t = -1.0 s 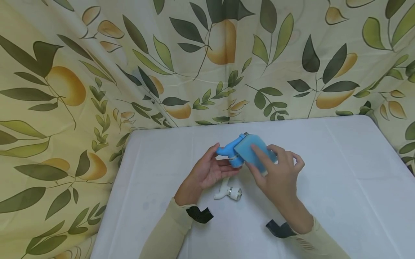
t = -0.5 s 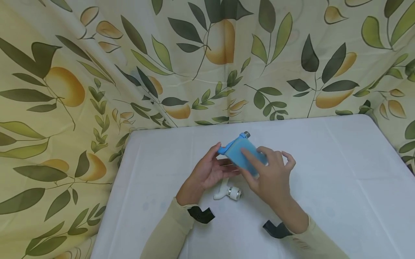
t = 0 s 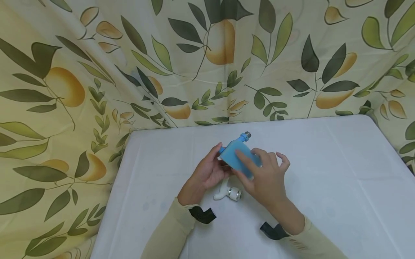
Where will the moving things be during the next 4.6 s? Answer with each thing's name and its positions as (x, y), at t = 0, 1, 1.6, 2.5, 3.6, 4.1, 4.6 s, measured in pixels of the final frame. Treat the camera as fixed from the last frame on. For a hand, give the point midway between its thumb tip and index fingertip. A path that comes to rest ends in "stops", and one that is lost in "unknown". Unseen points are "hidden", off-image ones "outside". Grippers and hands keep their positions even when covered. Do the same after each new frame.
blue plastic faucet: (230, 146) (226, 152) (227, 147) (226, 151) (229, 153) stops
light blue sponge: (240, 159) (244, 151) (237, 157) (245, 151) (267, 138) stops
right hand: (244, 159) (247, 153) (241, 158) (249, 153) (272, 138) (271, 140) (273, 141)

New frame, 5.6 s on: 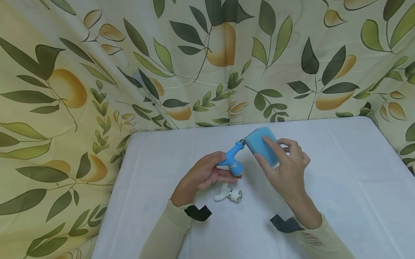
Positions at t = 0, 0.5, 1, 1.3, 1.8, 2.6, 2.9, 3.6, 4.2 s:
blue plastic faucet: (231, 158) (228, 157) (226, 156) (224, 155) stops
light blue sponge: (263, 147) (261, 147) (253, 154) (249, 159) (250, 159) (249, 158) (261, 148) (252, 155) (250, 156)
left hand: (236, 158) (235, 155) (232, 153) (231, 153) (228, 151) (230, 153) stops
right hand: (267, 148) (267, 149) (257, 156) (252, 161) (253, 160) (254, 160) (266, 149) (259, 157) (257, 157)

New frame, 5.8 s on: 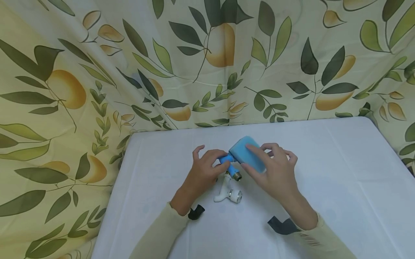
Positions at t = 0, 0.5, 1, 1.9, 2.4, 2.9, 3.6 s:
blue plastic faucet: (228, 163) (229, 163) (231, 163) (215, 148) (204, 147) (197, 150) (195, 153)
light blue sponge: (248, 155) (248, 155) (248, 153) (270, 150) (272, 154) stops
left hand: (233, 165) (235, 166) (236, 165) (222, 148) (210, 144) (202, 148) (199, 152)
right hand: (254, 155) (253, 155) (253, 153) (274, 150) (277, 154) stops

